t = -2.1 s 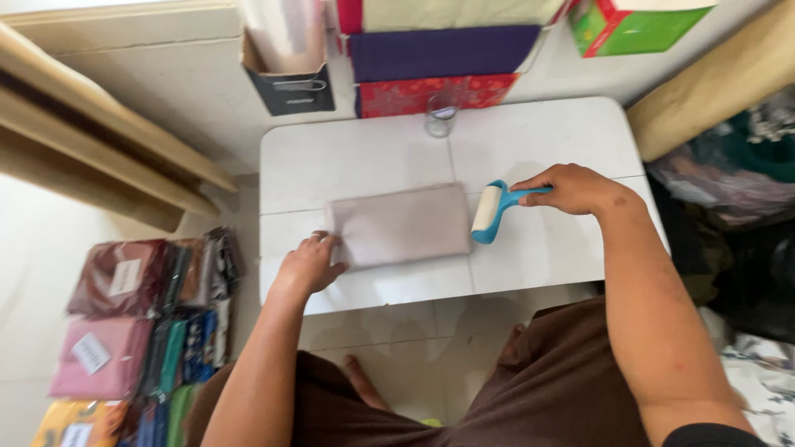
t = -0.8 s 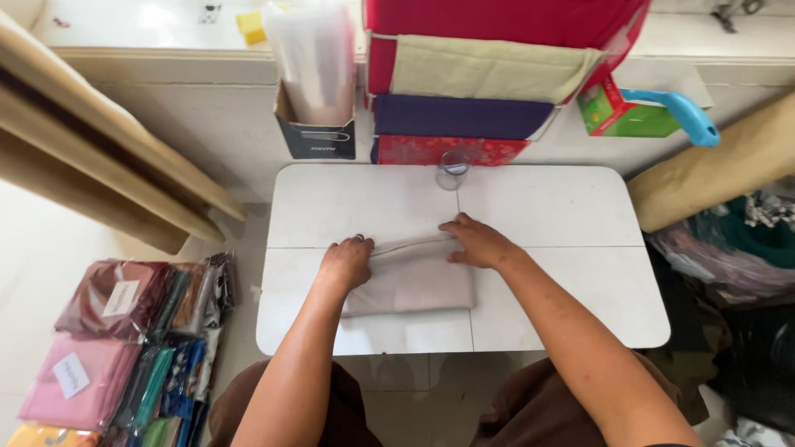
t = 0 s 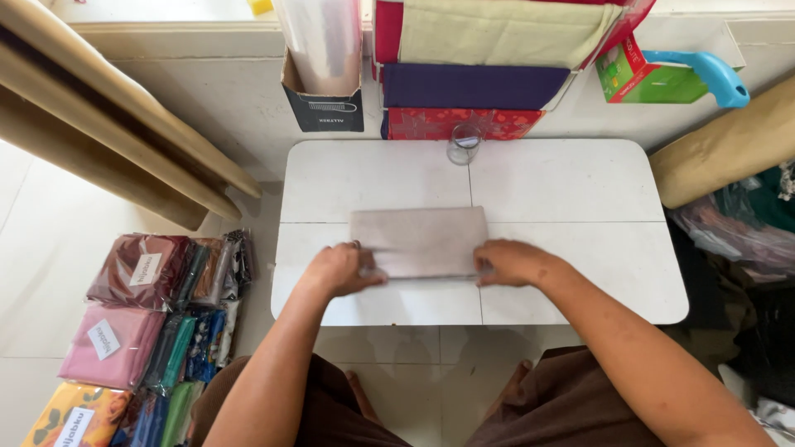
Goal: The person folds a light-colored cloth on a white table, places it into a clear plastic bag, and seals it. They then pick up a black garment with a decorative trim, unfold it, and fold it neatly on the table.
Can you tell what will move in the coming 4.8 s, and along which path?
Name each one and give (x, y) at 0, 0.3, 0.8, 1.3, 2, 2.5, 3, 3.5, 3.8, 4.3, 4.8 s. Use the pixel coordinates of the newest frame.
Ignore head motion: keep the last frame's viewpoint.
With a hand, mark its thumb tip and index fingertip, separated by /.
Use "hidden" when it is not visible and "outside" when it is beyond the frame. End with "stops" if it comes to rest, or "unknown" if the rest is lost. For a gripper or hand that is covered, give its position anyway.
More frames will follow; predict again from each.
blue lint roller: (701, 70) (701, 70) (701, 70) (715, 26) (482, 234) (450, 240) (361, 254) (402, 222) (404, 228) (524, 229) (430, 253)
left hand: (384, 280)/(368, 270) (370, 273)/(381, 230) (372, 258)/(376, 232) (363, 251)/(378, 238) (367, 278)/(370, 229) (363, 275)/(363, 226) (349, 245)/(355, 217) (362, 275)/(363, 234) (362, 267)/(362, 229) (357, 266)/(361, 229) (349, 245)/(357, 236)
right hand: (483, 285)/(484, 272) (481, 264)/(457, 231) (522, 158)/(526, 131) (718, 45)/(760, 14) (513, 241)/(489, 223) (476, 241)/(454, 227) (393, 260)/(372, 241) (422, 228)/(407, 213) (422, 230)/(414, 219) (540, 231)/(530, 216) (448, 256)/(433, 243)

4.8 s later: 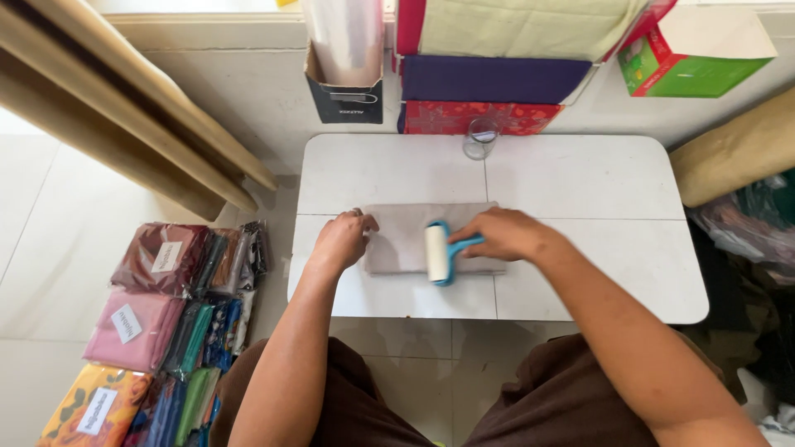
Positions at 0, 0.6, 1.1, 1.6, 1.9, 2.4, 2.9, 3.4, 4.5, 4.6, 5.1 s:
blue lint roller: (446, 251) (400, 218) (498, 229) (494, 250) (427, 256) (386, 231) (415, 224) (545, 206) (727, 62) stops
left hand: (364, 242)/(372, 233) (363, 242)/(368, 221) (372, 269)/(374, 233) (373, 257)/(372, 236) (363, 260)/(362, 241) (355, 252)/(360, 219) (376, 256)/(378, 218) (379, 265)/(375, 222) (373, 263)/(366, 224) (388, 247)/(375, 211) (468, 216)/(460, 193)
right hand: (463, 254)/(448, 242) (419, 222)/(405, 211) (520, 234)/(504, 220) (512, 256)/(498, 243) (444, 259)/(432, 248) (408, 232)/(396, 219) (434, 228)/(421, 216) (583, 215)/(571, 193) (499, 204)/(530, 193) (487, 222)/(513, 220) (488, 227)/(501, 221)

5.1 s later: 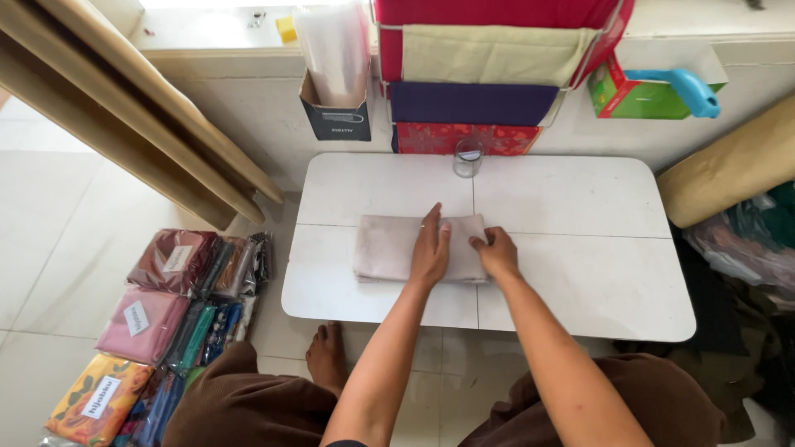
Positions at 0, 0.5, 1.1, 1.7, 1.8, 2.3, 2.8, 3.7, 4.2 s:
light beige cloth: (416, 248) (424, 248) (399, 249) (405, 254) stops
clear plastic bag: hidden hidden hidden hidden hidden hidden (339, 47) (368, 294) (406, 184)
left hand: (445, 226)/(438, 205) (400, 216)/(413, 213) (376, 242)/(365, 227) (396, 251)/(389, 224) (398, 250)/(390, 224) (341, 77)/(320, 75) (337, 68)/(339, 71) (403, 213)/(421, 224) (401, 179)/(406, 178)
right hand: (469, 238)/(484, 234) (442, 226)/(451, 210) (389, 249)/(387, 227) (395, 261)/(397, 224) (398, 260)/(398, 222) (431, 226)/(417, 222) (448, 259)/(452, 254) (411, 223)/(401, 200) (467, 172)/(467, 160)

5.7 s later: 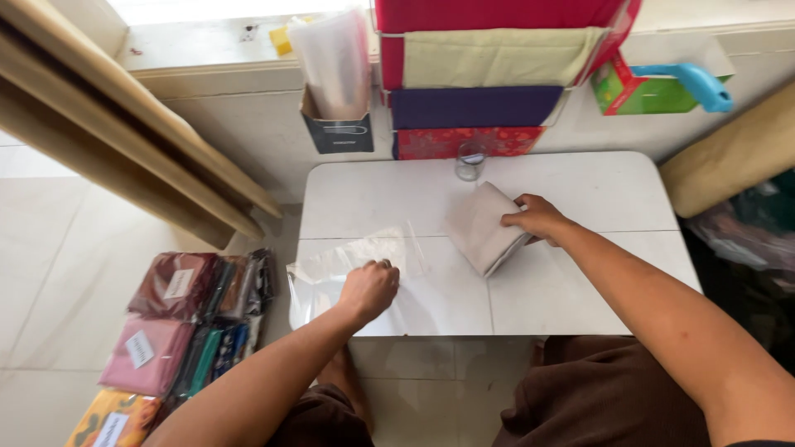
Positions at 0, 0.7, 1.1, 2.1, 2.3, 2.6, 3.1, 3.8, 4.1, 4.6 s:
light beige cloth: (486, 227) (513, 293) (478, 235) (463, 245) (460, 255) (447, 212) (495, 194) (499, 295) (502, 284) (497, 279)
clear plastic bag: (354, 271) (392, 295) (392, 295) (392, 295) (392, 295) (392, 295) (392, 295) (408, 271) (419, 282) (432, 292)
left hand: (392, 285)/(390, 287) (503, 305)/(495, 281) (449, 231)/(450, 221) (430, 237)/(452, 222) (432, 244)/(458, 230) (436, 202)/(409, 186) (526, 308)/(522, 247) (444, 278)/(443, 274) (447, 280)/(447, 276) (459, 278)/(461, 274)
right hand: (497, 220)/(513, 207) (518, 286)/(505, 235) (568, 149)/(460, 173) (503, 274)/(492, 238) (475, 318)/(464, 214) (436, 290)/(467, 183) (492, 203)/(494, 173) (507, 308)/(486, 279) (515, 309)/(493, 282) (514, 295)/(494, 271)

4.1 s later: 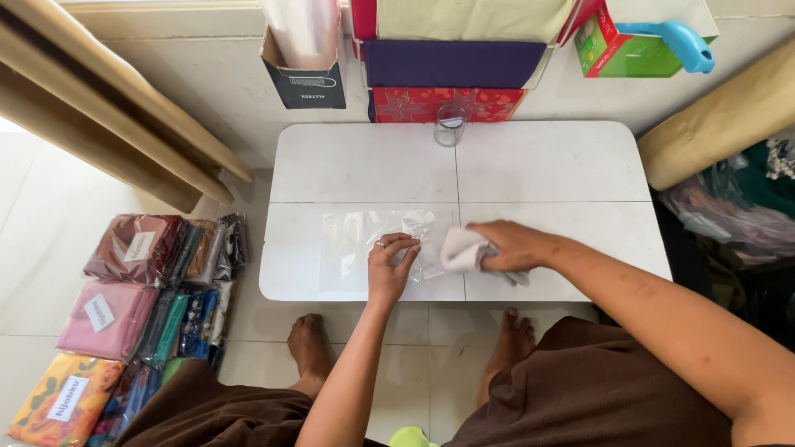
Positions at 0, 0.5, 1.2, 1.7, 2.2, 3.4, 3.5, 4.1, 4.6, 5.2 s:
light beige cloth: (472, 252) (468, 247) (457, 226) (442, 227) (426, 227) (431, 237) (429, 239) (413, 229) (424, 213) (398, 246)
clear plastic bag: (385, 246) (395, 254) (399, 246) (392, 226) (347, 245) (341, 232) (342, 237) (313, 251) (346, 244) (314, 275)
left hand: (418, 247)/(418, 243) (430, 245)/(431, 241) (445, 244)/(444, 237) (375, 270)/(384, 210) (413, 231)/(404, 216) (369, 214)/(419, 201) (365, 213)/(413, 202) (358, 204)/(401, 194) (353, 208)/(398, 203) (346, 224)/(398, 207)
right hand: (482, 276)/(463, 249) (483, 262)/(465, 239) (471, 241)/(460, 219) (448, 244)/(443, 220) (445, 247)/(446, 218) (450, 240)/(469, 220) (456, 245)/(461, 219) (444, 307)/(425, 239) (455, 251)/(453, 202) (418, 283)/(390, 237)

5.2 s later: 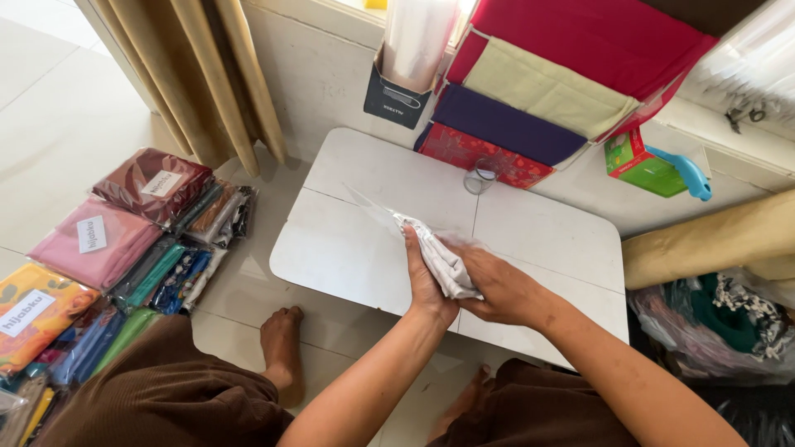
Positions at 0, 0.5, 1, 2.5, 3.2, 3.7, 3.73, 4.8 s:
light beige cloth: (440, 258) (429, 246) (435, 238) (534, 205) (483, 192) (497, 204) (497, 203) (501, 217)
clear plastic bag: (425, 246) (419, 228) (427, 225) (526, 218) (478, 203) (496, 208) (495, 206) (499, 223)
left hand: (409, 223)/(440, 226) (413, 223)/(438, 221) (442, 220)/(436, 224) (512, 212)/(504, 181) (469, 178)/(468, 173) (477, 178)/(489, 178) (477, 177)/(489, 177) (479, 187)/(482, 184)
right hand: (449, 296)/(438, 248) (449, 272)/(433, 240) (454, 258)/(436, 228) (548, 221)/(559, 194) (496, 229)/(507, 185) (545, 206)/(536, 187) (537, 212)/(534, 189) (544, 206)/(542, 201)

